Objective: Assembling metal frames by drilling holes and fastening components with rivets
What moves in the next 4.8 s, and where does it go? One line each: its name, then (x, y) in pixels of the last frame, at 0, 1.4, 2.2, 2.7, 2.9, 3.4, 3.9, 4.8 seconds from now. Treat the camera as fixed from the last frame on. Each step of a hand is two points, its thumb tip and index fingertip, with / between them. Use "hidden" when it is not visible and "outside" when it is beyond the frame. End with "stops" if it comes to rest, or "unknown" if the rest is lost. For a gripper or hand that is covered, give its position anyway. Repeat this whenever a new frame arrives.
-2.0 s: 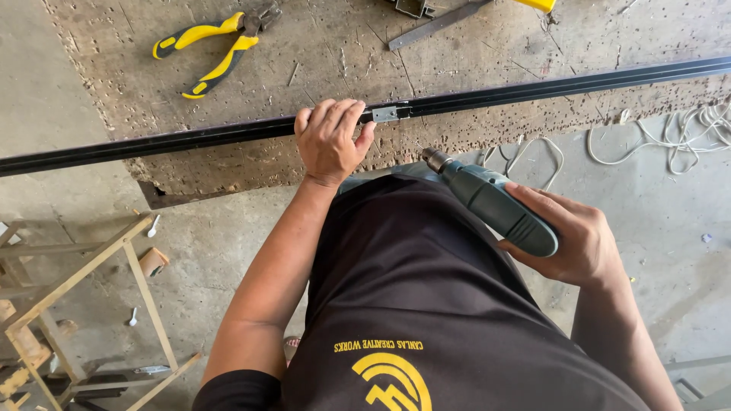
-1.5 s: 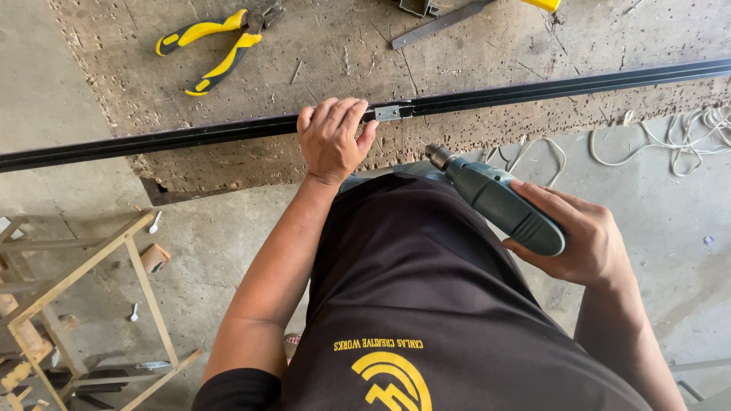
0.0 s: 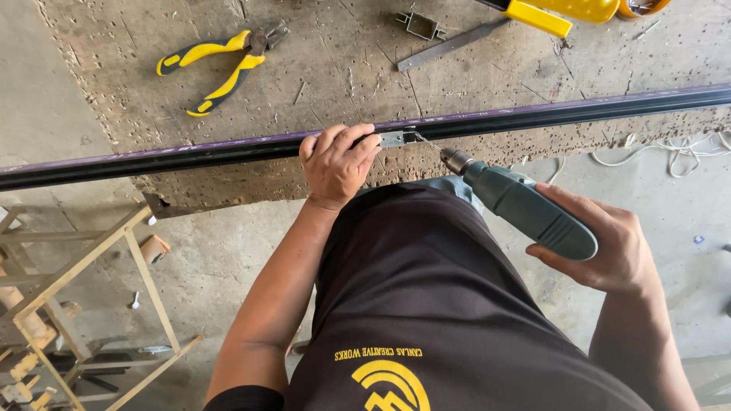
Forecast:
gray-green electric drill: (525, 208) (516, 210) (508, 206) (503, 206) (510, 208) (494, 207) (458, 199) (419, 183)
long black metal frame rail: (397, 136) (399, 137) (399, 136) (398, 137) (398, 137) (395, 139) (391, 139) (383, 140)
right hand: (530, 254)/(547, 188) (524, 256)/(538, 194) (517, 251)/(529, 189) (513, 250)/(523, 188) (515, 253)/(530, 189) (504, 247)/(510, 187) (476, 236)/(465, 176) (444, 213)/(418, 155)

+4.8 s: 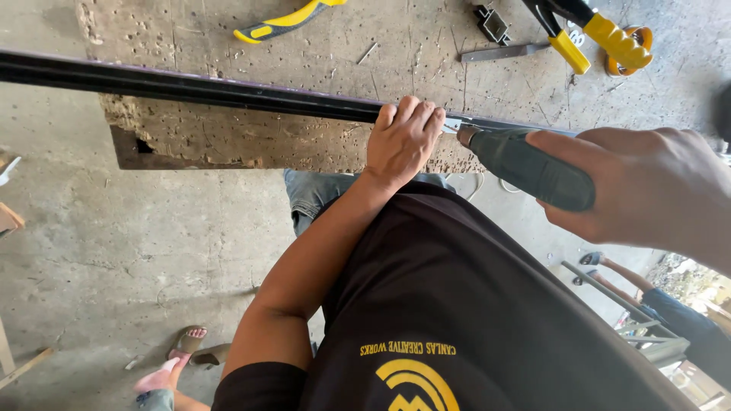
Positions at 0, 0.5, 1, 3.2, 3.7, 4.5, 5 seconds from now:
gray-green electric drill: (528, 167) (526, 167) (521, 168) outside outside hidden hidden
yellow-handled rivet gun: (571, 25) (571, 25) (571, 25) (571, 25) (571, 25) (658, 85) (536, 150)
left hand: (433, 117)/(439, 108) (434, 119)/(440, 107) (432, 119)/(431, 112) (443, 119)/(453, 100) (435, 123)/(449, 92) (622, 149)/(631, 23) (608, 179)/(551, 141)
right hand: (555, 197)/(534, 139) (556, 203)/(534, 139) (550, 206)/(531, 140) outside (692, 54)/outside (669, 102)/(695, 121) (513, 243)/(511, 188)

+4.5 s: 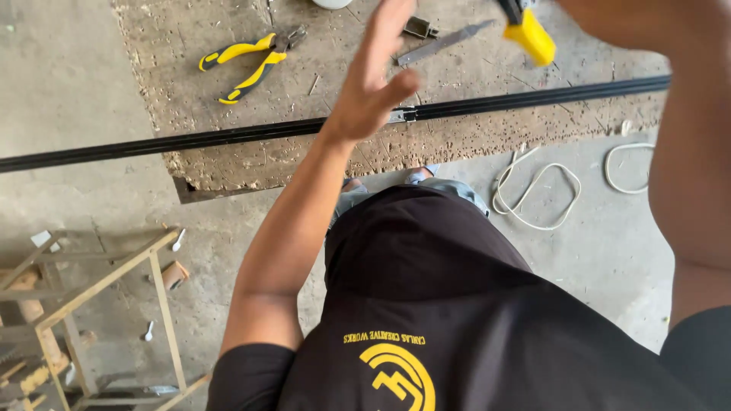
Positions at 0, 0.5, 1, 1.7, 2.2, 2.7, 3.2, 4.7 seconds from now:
yellow-handled rivet gun: (520, 17) (424, 121) (396, 181) (375, 181) (385, 180) (389, 185) (382, 182) (396, 183)
left hand: (412, 82)/outside (447, 115)/(420, 103) (414, 159)/(414, 155) (375, 133)/(406, 145) (380, 135)/(407, 154) (388, 139)/(410, 159) (385, 140)/(408, 157) (435, 202)/(415, 194)
right hand: (506, 28)/(556, 33) (451, 214)/(443, 162) (427, 240)/(420, 202) (397, 230)/(404, 223) (402, 244)/(419, 236) (391, 246)/(406, 237) (386, 235)/(416, 235) (428, 252)/(429, 239)

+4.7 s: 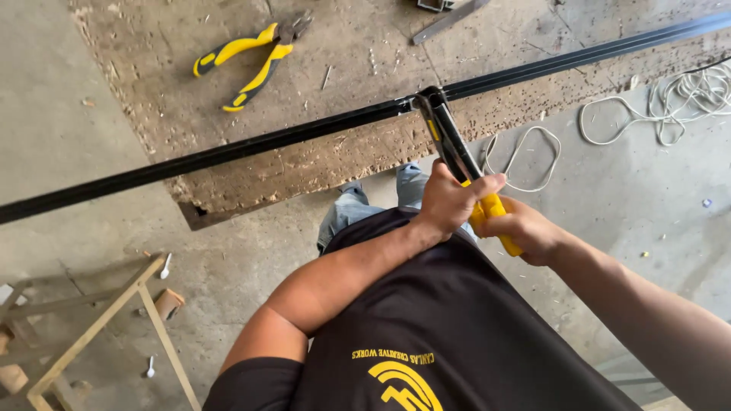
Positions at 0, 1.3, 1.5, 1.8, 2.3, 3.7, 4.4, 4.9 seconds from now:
yellow-handled rivet gun: (463, 169) outside outside stops
small dark metal bracket: (432, 3) (432, 3) (429, 1) (455, 55) (430, 102) (424, 102) (429, 98) (428, 94)
left hand: (501, 183)/(465, 177) (449, 156)/(444, 143) (408, 143)/(405, 140) (376, 124)/(388, 97) (401, 120)/(403, 96) (403, 111)/(402, 97) (410, 98)/(409, 100) (402, 100)/(406, 99)
right hand: (480, 235)/(476, 220) outside (426, 26)/outside (435, 65)/(432, 38) (436, 109)/(429, 90) (431, 102)/(430, 90) (438, 108)/(444, 88) (440, 95)/(444, 84)

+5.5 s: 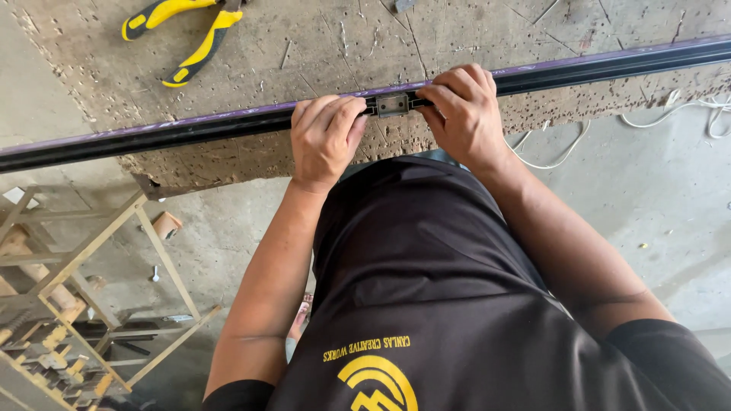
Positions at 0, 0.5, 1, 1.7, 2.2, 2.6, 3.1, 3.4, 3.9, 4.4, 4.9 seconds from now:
small dark metal bracket: (392, 104) (392, 104) (393, 105) (393, 106) (394, 107) (393, 108) (392, 110) (392, 109) (392, 105) (396, 96) outside
left hand: (364, 109)/(362, 103) (391, 120)/(374, 91) (373, 116)/(377, 93) (372, 120)/(375, 93) (372, 115)/(377, 91) (375, 113)/(376, 89) (373, 109)/(374, 89) (372, 105)/(374, 86) (372, 114)/(373, 90) (396, 129)/(366, 82) (360, 121)/(357, 92)
right hand: (416, 103)/(422, 91) (416, 101)/(421, 92) (416, 99)/(422, 92) (420, 100)/(422, 94) (420, 103)/(424, 90) (398, 117)/(401, 78) (396, 107)/(402, 84) (399, 107)/(403, 85) (398, 113)/(402, 86) (391, 129)/(405, 89) (449, 42)/outside

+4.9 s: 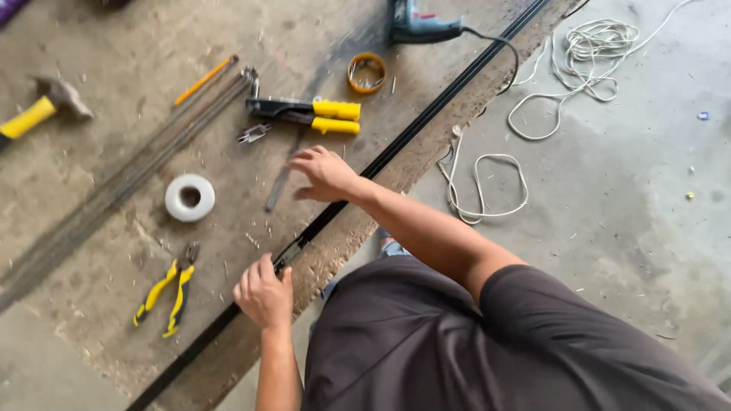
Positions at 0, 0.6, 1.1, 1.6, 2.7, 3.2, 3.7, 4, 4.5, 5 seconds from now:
gray-green electric drill: (413, 23) outside outside (505, 61) (440, 64) stops
long black metal frame rail: (291, 251) (288, 256) (292, 255) (198, 242) (96, 66) (170, 41) (151, 42) (148, 47) stops
left hand: (288, 272)/(268, 257) (295, 263)/(274, 257) (297, 262)/(275, 259) (200, 258)/(175, 252) (102, 93)/(69, 84) (170, 64)/(152, 57) (161, 70)/(109, 24) (146, 116)/(150, 136) (316, 245)/(312, 233) (322, 215)/(353, 196)
right hand: (294, 198)/(286, 166) (434, 39)/outside (514, 58)/(533, 9) (504, 112)/(523, 68) (372, 147)/(374, 122) (377, 145)/(377, 119) (369, 142)/(372, 119) (369, 140)/(373, 120) (370, 143)/(363, 129) (323, 238)/(290, 223)

